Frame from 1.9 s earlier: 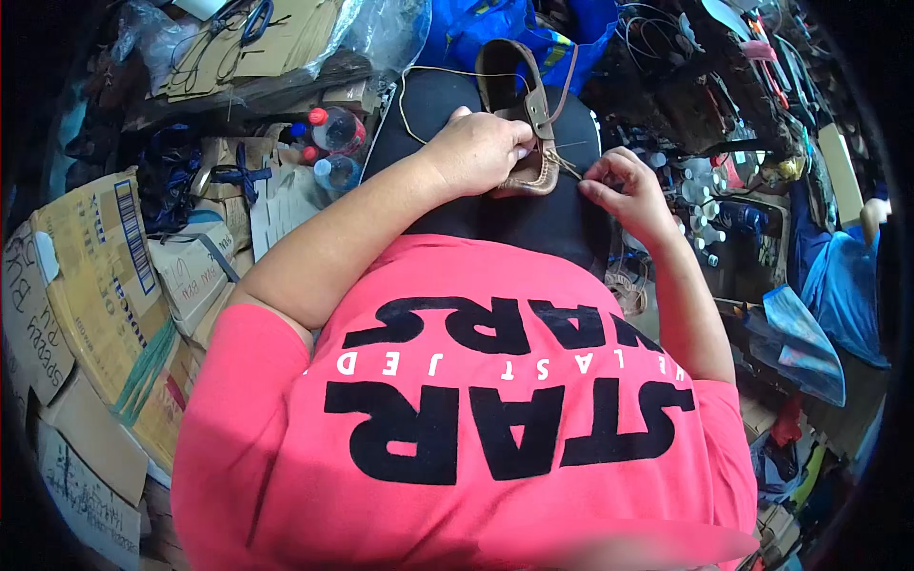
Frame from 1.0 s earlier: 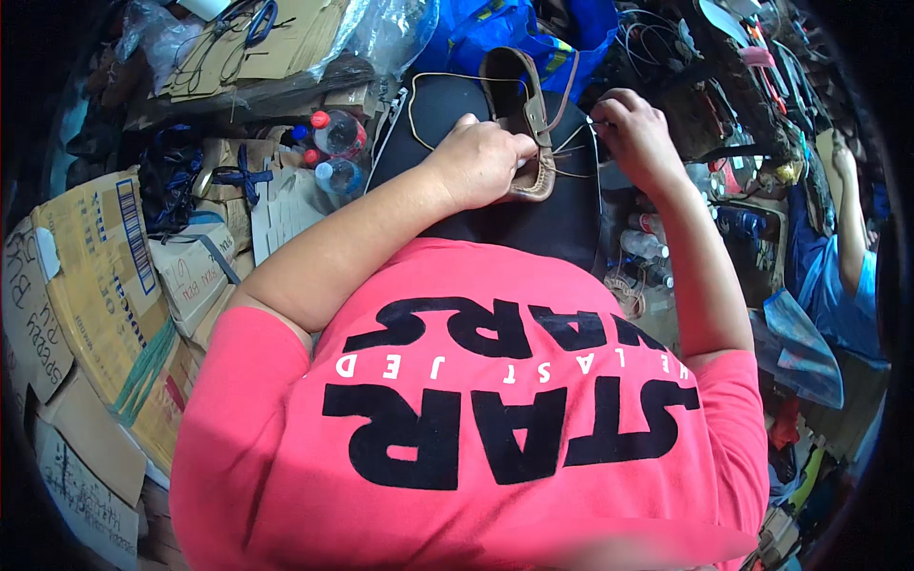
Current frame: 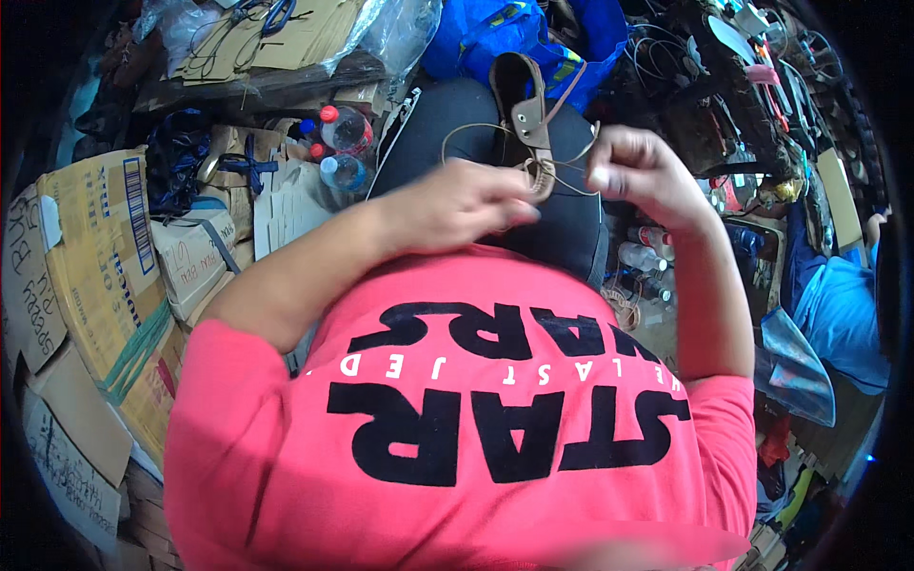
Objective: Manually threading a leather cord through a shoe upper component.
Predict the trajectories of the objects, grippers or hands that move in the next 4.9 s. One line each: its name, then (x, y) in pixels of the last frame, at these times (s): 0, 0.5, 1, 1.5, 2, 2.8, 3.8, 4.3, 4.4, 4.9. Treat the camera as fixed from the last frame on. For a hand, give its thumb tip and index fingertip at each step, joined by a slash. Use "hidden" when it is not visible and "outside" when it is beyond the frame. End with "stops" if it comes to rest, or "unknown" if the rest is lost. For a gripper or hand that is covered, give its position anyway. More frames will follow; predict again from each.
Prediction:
brown leather shoe upper: (526, 128) (526, 128) (537, 135) (539, 130) (534, 129) (521, 125) (534, 143) stops
tan leather cord: (551, 163) (525, 159) (551, 163) (548, 168) (546, 160) (532, 149) (561, 183) stops
left hand: (526, 215)/(512, 216) (461, 141)/(466, 106) (545, 164)/(547, 148) (536, 169)/(549, 165) (530, 144)/(542, 134) (408, 48)/(384, 89) (545, 159)/(535, 140) (523, 171)/(550, 158) (525, 163)/(549, 151) (545, 165)/(555, 156)
right hand: (591, 174)/(593, 183) (626, 179)/(618, 170) (575, 165)/(569, 157) (585, 176)/(563, 168) (564, 169)/(554, 162) (628, 211)/(638, 225) (575, 205)/(592, 207) (587, 191)/(577, 176) stops

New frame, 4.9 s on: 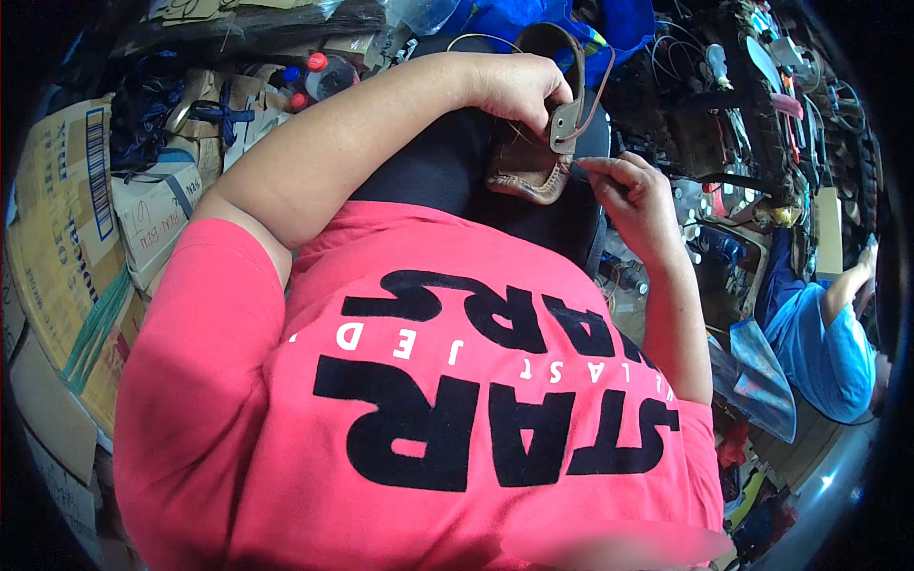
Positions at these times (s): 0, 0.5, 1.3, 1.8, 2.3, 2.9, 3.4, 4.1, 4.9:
brown leather shoe upper: (547, 123) (563, 125) (566, 126) (539, 109) stops
tan leather cord: (571, 164) (586, 156) (586, 157) (514, 116) (504, 111) (512, 122) (521, 132) (549, 136) (550, 134)
left hand: (550, 145)/(561, 137) (572, 138)/(585, 134) (576, 147)/(590, 136) (453, 36)/(482, 21) (491, 137)/(500, 131) (489, 126)/(499, 119) (494, 139)/(504, 135) (517, 130)/(529, 127) unknown
right hand: (597, 181)/(585, 163) (614, 177)/(604, 162) (611, 168)/(602, 153) (574, 153)/(571, 140) (583, 162)/(574, 145) (584, 162)/(574, 145) (591, 162)/(576, 141) (589, 151)/(573, 138) (590, 148)/(575, 138)

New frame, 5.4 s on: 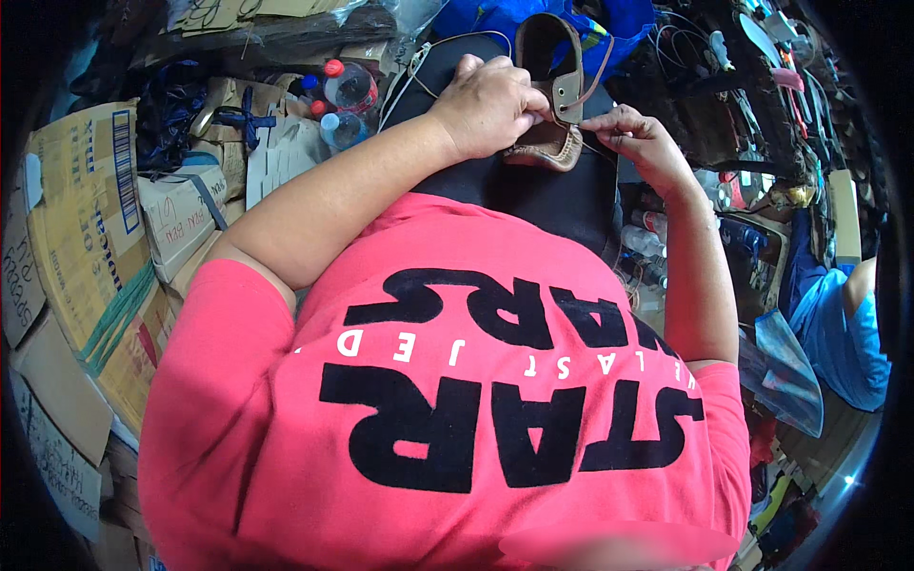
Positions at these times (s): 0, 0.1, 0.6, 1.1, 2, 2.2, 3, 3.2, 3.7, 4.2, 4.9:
tan leather cord: (563, 126) (563, 125) (569, 131) (570, 131) (565, 141) (569, 135) (565, 136) (564, 139) (565, 137) (543, 123) (530, 124)
left hand: (527, 117)/(537, 116) (532, 115)/(543, 116) (529, 126)/(533, 113) (535, 124)/(536, 111) (526, 122)/(533, 121) (525, 123)/(529, 124) (533, 129)/(531, 125) (516, 131)/(523, 131) (519, 131)/(521, 132) (427, 82)/(428, 88) (250, 101)/(243, 91)
right hand: (601, 138)/(584, 126) (599, 138)/(582, 124) (591, 144)/(582, 115) (595, 148)/(581, 125) (577, 141)/(581, 139) (589, 145)/(594, 142) (590, 141)/(577, 130) (590, 144)/(578, 135) (593, 146)/(588, 138) (681, 129)/(674, 134) (703, 227)/(702, 222)

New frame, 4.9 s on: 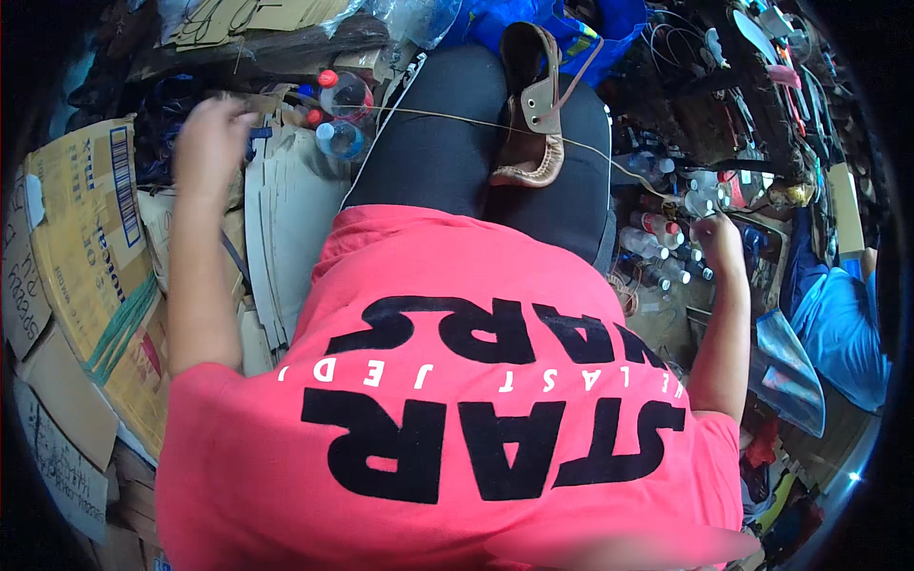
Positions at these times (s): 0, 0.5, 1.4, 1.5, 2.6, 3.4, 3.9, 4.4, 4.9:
brown leather shoe upper: (531, 111) (538, 112) (545, 115) (546, 115) (545, 113) (540, 98) (533, 99) (533, 99) (549, 118)
tan leather cord: (521, 131) (555, 137) (572, 142) (572, 142) (541, 141) (551, 134) (550, 128) (513, 119) (572, 164)
left hand: (246, 116)/(238, 105) (538, 128)/(550, 102) (555, 134)/(567, 127) (555, 135)/(568, 127) (535, 138)/(551, 135) (522, 113)/(538, 79) (474, 20)/(468, 62) (416, 19)/(403, 61) (564, 133)/(557, 105)
right hand: (700, 229)/(699, 224) (593, 138)/(587, 133) (595, 149)/(593, 141) (596, 149)/(594, 141) (585, 151)/(575, 145) (569, 138)/(569, 125) (652, 158)/(644, 157) (624, 183)/(617, 197) (611, 150)/(614, 141)

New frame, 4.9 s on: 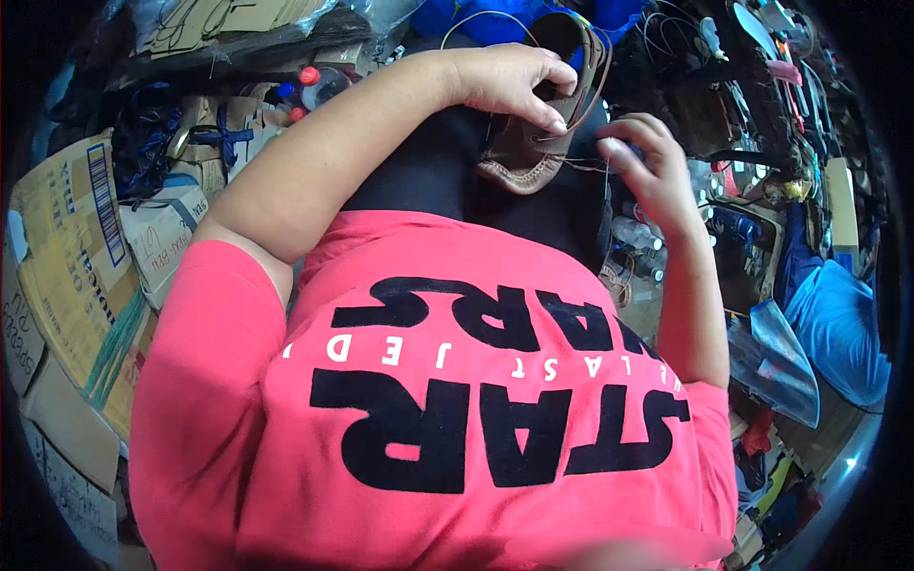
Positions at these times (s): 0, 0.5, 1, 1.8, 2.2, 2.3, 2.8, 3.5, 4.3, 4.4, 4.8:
brown leather shoe upper: (543, 114) (536, 109) (536, 113) (570, 132) (570, 132) (570, 132) (569, 132) (537, 105) (536, 96) (532, 93) (522, 97)
tan leather cord: (566, 160) (571, 160) (567, 153) (605, 164) (604, 163) (603, 163) (601, 163) (571, 128) (498, 61) (452, 52) (446, 72)
left hand: (558, 128)/(551, 99) (552, 124)/(534, 107) (539, 126)/(535, 122) (583, 143)/(599, 137) (583, 142)/(599, 139) (582, 142)/(599, 140) (579, 138)/(596, 140) (554, 120)/(569, 115) (436, 15)/(444, 7) outside (297, 59)/(334, 35)
right hand: (607, 146)/(610, 136) (593, 186)/(610, 193) (593, 163)/(581, 147) (619, 171)/(613, 158) (620, 162)/(614, 153) (620, 161)/(614, 151) (614, 159)/(611, 152) (601, 144)/(589, 128) (589, 136)/(579, 124) (593, 134)/(583, 117) (581, 133)/(536, 63)

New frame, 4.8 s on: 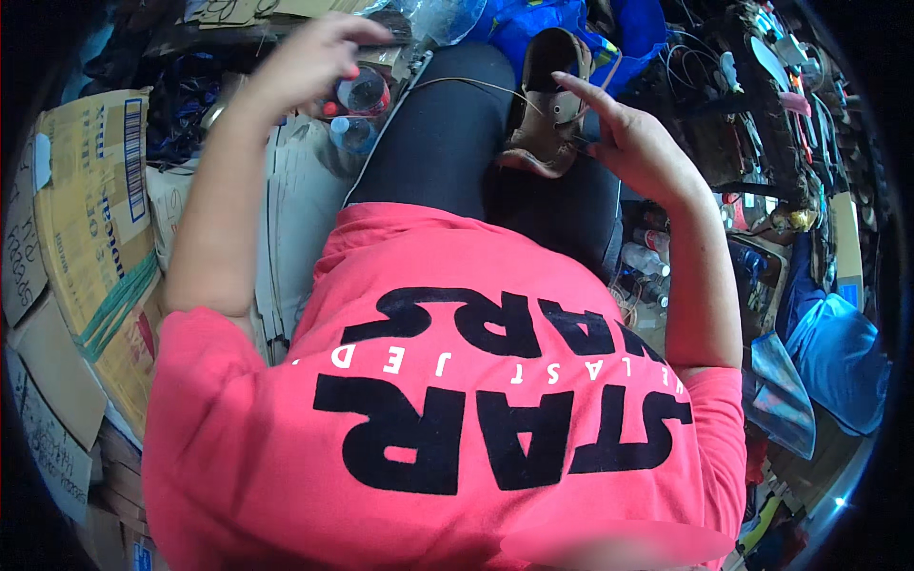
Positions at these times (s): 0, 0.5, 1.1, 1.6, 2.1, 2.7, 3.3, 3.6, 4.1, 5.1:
brown leather shoe upper: (550, 108) (566, 109) (566, 109) (566, 109) (568, 109) (568, 111) (562, 111) stops
tan leather cord: (478, 81) (558, 121) (561, 112) (563, 109) (565, 111) (566, 118) (571, 137) (573, 138) (572, 142) (585, 149)
left hand: (339, 52)/(376, 34) (530, 131)/(534, 126) (535, 119)/(545, 116) (534, 117)/(549, 117) (539, 117)/(551, 118) (541, 129)/(554, 129) (534, 135)/(541, 129) (540, 132)/(545, 127) (535, 138)/(540, 135) (550, 141)/(550, 130)
right hand: (600, 149)/(563, 79) (599, 146)/(611, 113) (604, 138)/(613, 112) (606, 138)/(616, 114) (607, 140)/(618, 116) (606, 141)/(617, 116) (602, 151)/(600, 135) (600, 149)/(591, 134) (597, 152)/(587, 138) (597, 149)/(586, 131)

